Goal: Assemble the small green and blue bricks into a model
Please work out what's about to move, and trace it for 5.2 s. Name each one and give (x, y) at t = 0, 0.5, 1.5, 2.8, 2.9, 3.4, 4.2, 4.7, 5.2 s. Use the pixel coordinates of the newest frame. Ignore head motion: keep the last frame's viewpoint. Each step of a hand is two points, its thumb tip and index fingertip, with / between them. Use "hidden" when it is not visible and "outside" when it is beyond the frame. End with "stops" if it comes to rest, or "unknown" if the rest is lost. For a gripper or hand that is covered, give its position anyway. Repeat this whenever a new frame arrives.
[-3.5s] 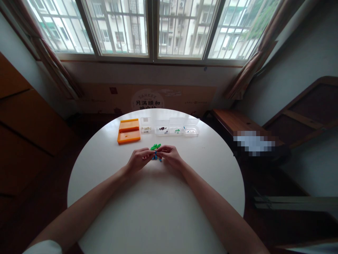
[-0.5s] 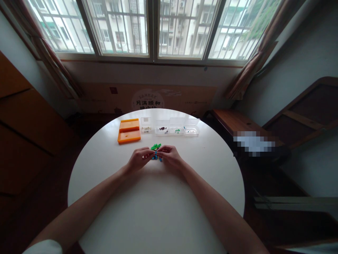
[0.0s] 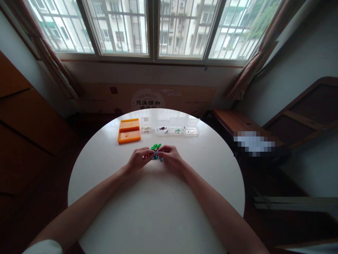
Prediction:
small blue brick piece: (156, 152) (156, 153) (156, 152) (155, 152) (155, 152) (155, 152) (155, 153) (155, 153) (176, 135)
right hand: (157, 153)/(158, 152) (157, 153)/(157, 152) (157, 154)/(157, 152) (157, 154)/(155, 151) (157, 154)/(155, 151) (157, 154)/(156, 151) (157, 155)/(155, 151) (157, 155)/(155, 151) (176, 135)/(177, 133)

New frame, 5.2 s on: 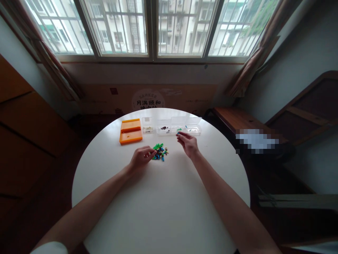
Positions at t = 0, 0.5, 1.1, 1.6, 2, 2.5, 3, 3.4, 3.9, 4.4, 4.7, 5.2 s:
small blue brick piece: (177, 134) (192, 129) stops
right hand: (178, 135)/(179, 132) (191, 127)/(194, 126) (170, 142)/(169, 141) (168, 148)/(163, 147) (166, 151)/(161, 151) (165, 153)/(161, 153) (165, 152)/(161, 152) (167, 150)/(162, 150) (163, 152)/(160, 149) (161, 153)/(158, 150) stops

